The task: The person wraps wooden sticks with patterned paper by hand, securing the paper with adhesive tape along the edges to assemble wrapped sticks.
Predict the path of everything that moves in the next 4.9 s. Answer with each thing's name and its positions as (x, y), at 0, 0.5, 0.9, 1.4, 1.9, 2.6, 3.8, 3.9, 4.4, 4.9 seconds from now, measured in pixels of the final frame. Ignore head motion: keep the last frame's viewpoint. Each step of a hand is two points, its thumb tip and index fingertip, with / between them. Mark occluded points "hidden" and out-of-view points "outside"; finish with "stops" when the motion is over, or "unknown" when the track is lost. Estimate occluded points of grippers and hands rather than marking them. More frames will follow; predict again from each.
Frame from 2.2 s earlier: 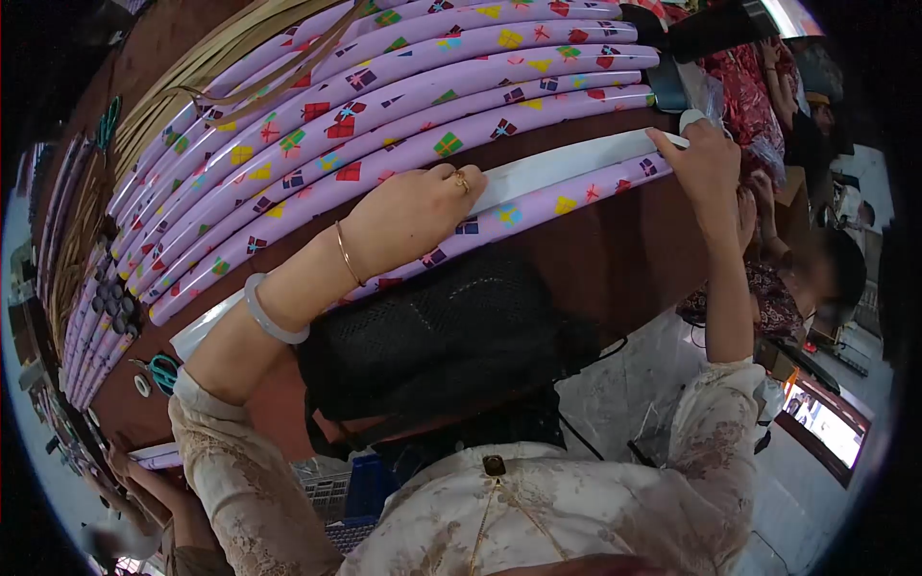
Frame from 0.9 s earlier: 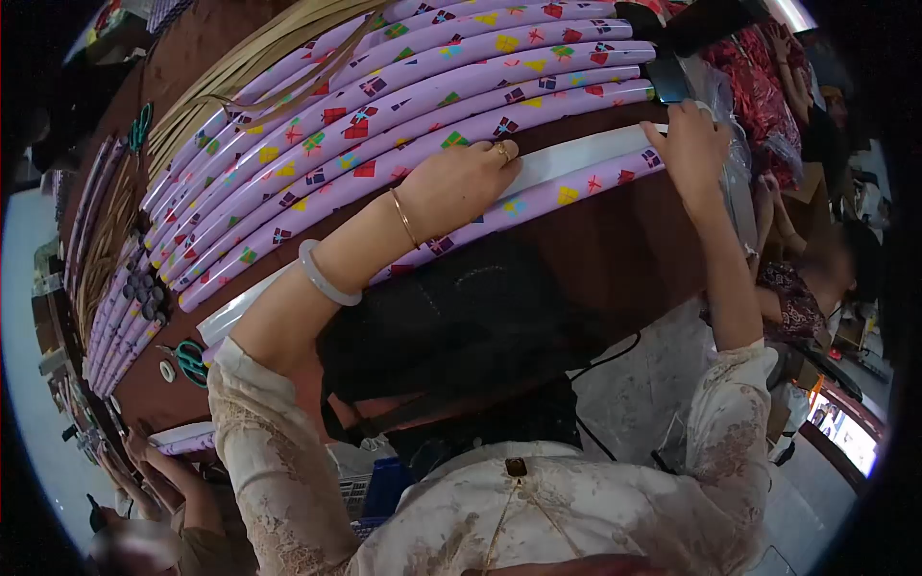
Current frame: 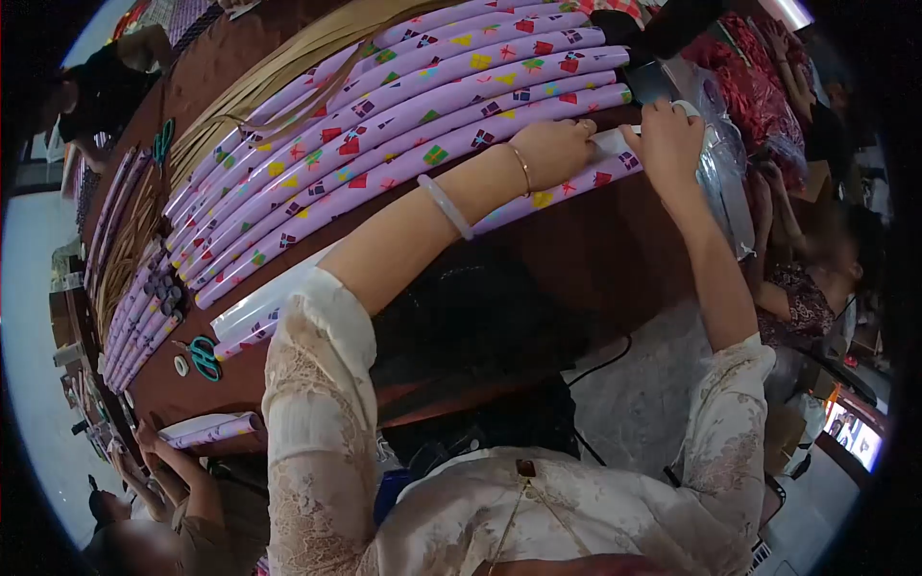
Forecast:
purple patterned paper roll with white flap: (475, 222) (453, 227) (479, 222) (479, 219) (417, 218) (437, 221) (448, 215) (448, 215) (438, 222) (419, 227)
white tape roll: (681, 114) (672, 136) (665, 135) (657, 134) (647, 136) (644, 129) (652, 130) stops
left hand: (576, 159)/(585, 152) (544, 167)/(558, 160) (576, 154)/(581, 150) (582, 154)/(587, 146) (593, 144)/(586, 140) (608, 140)/(599, 140) (613, 143)/(604, 141) stops
right hand: (629, 129)/(649, 121) (631, 136)/(660, 129) (623, 131)/(652, 129) (620, 129)/(652, 127) (630, 150)/(650, 134) (632, 151)/(627, 137) (631, 150)/(632, 145) stops

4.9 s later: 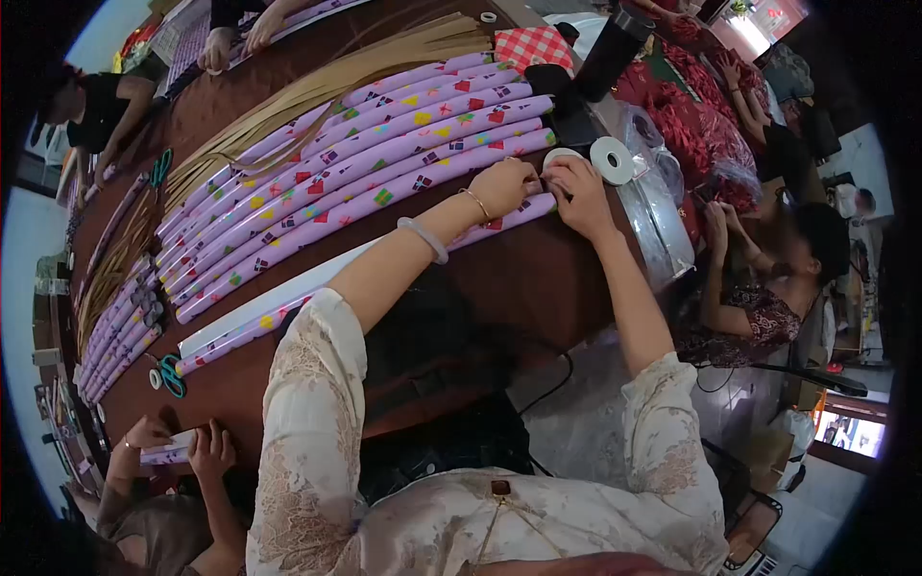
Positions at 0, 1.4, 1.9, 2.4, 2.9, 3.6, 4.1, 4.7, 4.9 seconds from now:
purple patterned paper roll with white flap: (372, 259) (334, 262) (353, 246) (339, 262) (338, 268) (328, 271) (337, 265) (344, 260) (327, 273)
white tape roll: (565, 164) (564, 166) (623, 173) (613, 164) stops
left hand: (535, 184)/(529, 181) (254, 341)/(243, 317) (255, 339)/(245, 320) (267, 333)/(263, 312) (267, 329)/(269, 312) (265, 342)/(257, 321) stops
right hand: (552, 184)/(552, 178) (545, 175)/(574, 162) (631, 205)/(651, 197) (644, 187)/(660, 179) (555, 209)/(554, 182) (415, 255)/(404, 233) (523, 194)/(513, 180) (595, 164)/(592, 153) (579, 197)/(577, 186)

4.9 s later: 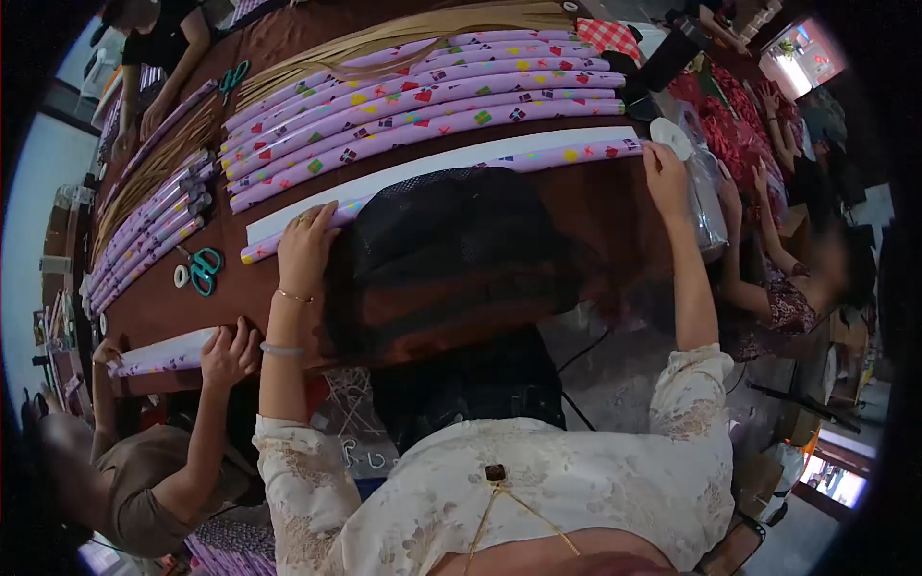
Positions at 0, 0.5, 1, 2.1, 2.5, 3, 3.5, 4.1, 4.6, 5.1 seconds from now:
purple patterned paper roll with white flap: (428, 164) (425, 171) (382, 181) (365, 186) (368, 186) (369, 186) stops
left hand: (334, 230)/(334, 204) (230, 220)/(227, 218) (243, 225)/(237, 219) (250, 233)/(237, 227) (249, 234)/(237, 227) (248, 236)/(237, 228) (249, 234)/(237, 227) (250, 233)/(239, 226) (256, 228)/(249, 231) (247, 233)/(243, 230)
right hand: (648, 149)/(645, 143) (605, 169)/(600, 161) (346, 170)/(348, 163) (250, 227)/(255, 219) (250, 226)/(254, 218) (250, 227)/(256, 220) (253, 225)/(258, 218) stops

